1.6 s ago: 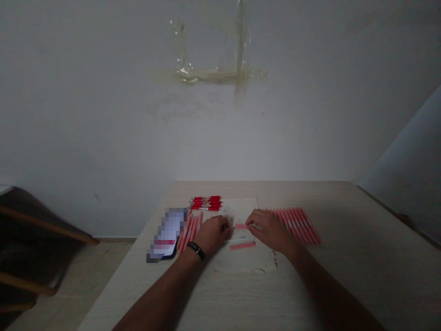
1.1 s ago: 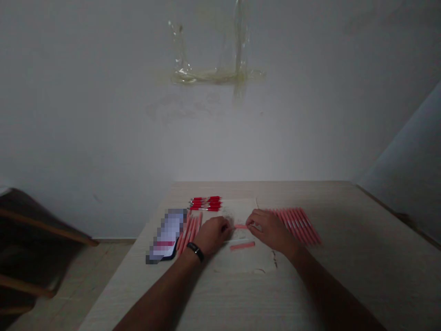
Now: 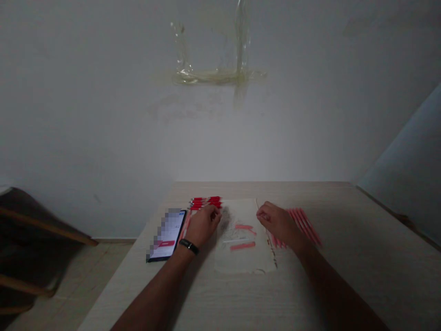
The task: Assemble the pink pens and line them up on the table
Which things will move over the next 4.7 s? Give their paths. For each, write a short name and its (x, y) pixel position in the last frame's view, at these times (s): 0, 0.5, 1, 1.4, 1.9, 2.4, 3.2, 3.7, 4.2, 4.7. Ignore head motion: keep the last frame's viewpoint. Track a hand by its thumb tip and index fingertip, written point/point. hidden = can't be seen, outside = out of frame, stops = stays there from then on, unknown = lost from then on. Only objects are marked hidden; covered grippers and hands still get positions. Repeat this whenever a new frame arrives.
long pink pen barrel: (243, 246) (243, 246) (243, 246) (243, 246) (243, 246) (243, 246) (245, 245) (243, 246) (242, 247) (235, 228)
left hand: (220, 214)/(219, 217) (218, 213)/(218, 208) (235, 233)/(232, 233) (231, 235)/(232, 236) (236, 231)/(240, 229) (238, 232)/(241, 231) (245, 252)/(243, 242) (242, 250)/(244, 247) (242, 254)/(243, 248) (241, 229)/(239, 229)
right hand: (261, 216)/(260, 218) (263, 215)/(262, 216) (255, 233)/(256, 233) (257, 233)/(257, 234) (252, 228)/(249, 229) (247, 231)/(246, 232) (252, 222)/(251, 224) (253, 220)/(251, 222) stops

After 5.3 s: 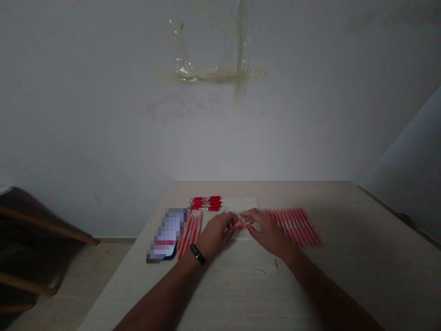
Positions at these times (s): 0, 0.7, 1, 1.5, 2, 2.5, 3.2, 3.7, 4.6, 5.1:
long pink pen barrel: (236, 225) (239, 241) (241, 246) (237, 248) stops
short pink pen section: (244, 227) (244, 227) (244, 227) (244, 227) (244, 227) (244, 227) (244, 227) (247, 223) (251, 216) (250, 217)
white pen refill: hidden hidden hidden (240, 236) (232, 219) (237, 222) (240, 224) (238, 228) (233, 221) (233, 223)
left hand: (240, 227)/(239, 227) (243, 246)/(243, 241) (244, 255)/(242, 246) (238, 237)/(240, 238) (229, 225)/(229, 226) (231, 228)/(231, 229) (231, 230)/(233, 230) (232, 232)/(236, 232) (230, 226)/(230, 227) (229, 227)/(230, 227)
right hand: (248, 226)/(241, 219) (249, 239)/(250, 240) (251, 238)/(250, 239) (247, 235)/(247, 236) (247, 229)/(248, 229) (249, 224)/(249, 227) (252, 221)/(251, 224) (247, 227)/(247, 230) (257, 216)/(255, 217) (256, 217)/(254, 217)

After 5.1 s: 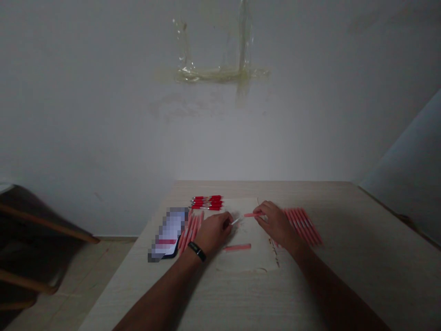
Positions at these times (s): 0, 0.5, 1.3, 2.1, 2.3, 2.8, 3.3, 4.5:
long pink pen barrel: (238, 247) (238, 247) (245, 247) (228, 220) (231, 219) (237, 225) stops
short pink pen section: (252, 215) (245, 223) (254, 218) (254, 218) (254, 218) (249, 222) (251, 221) (249, 225)
left hand: (230, 226)/(232, 226) (235, 225)/(237, 225) (247, 245)/(247, 232) (235, 218)/(233, 219) (234, 220)/(234, 220) (235, 227)/(237, 226) stops
right hand: (257, 216)/(256, 216) (249, 226)/(248, 226) (252, 222)/(250, 222) (257, 219)/(254, 221) (259, 220)/(254, 220) (252, 225)/(247, 223) (249, 225)/(249, 222) (249, 225)/(252, 228)

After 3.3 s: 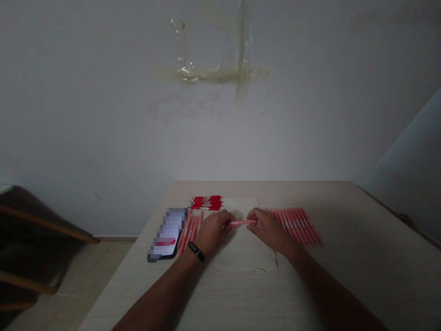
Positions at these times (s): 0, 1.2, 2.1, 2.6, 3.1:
long pink pen barrel: (235, 223) (235, 225) (222, 213) stops
left hand: (235, 225)/(236, 225) (232, 226)/(234, 227) (233, 216)/(229, 218) (236, 218)/(232, 220) (235, 217)/(233, 219)

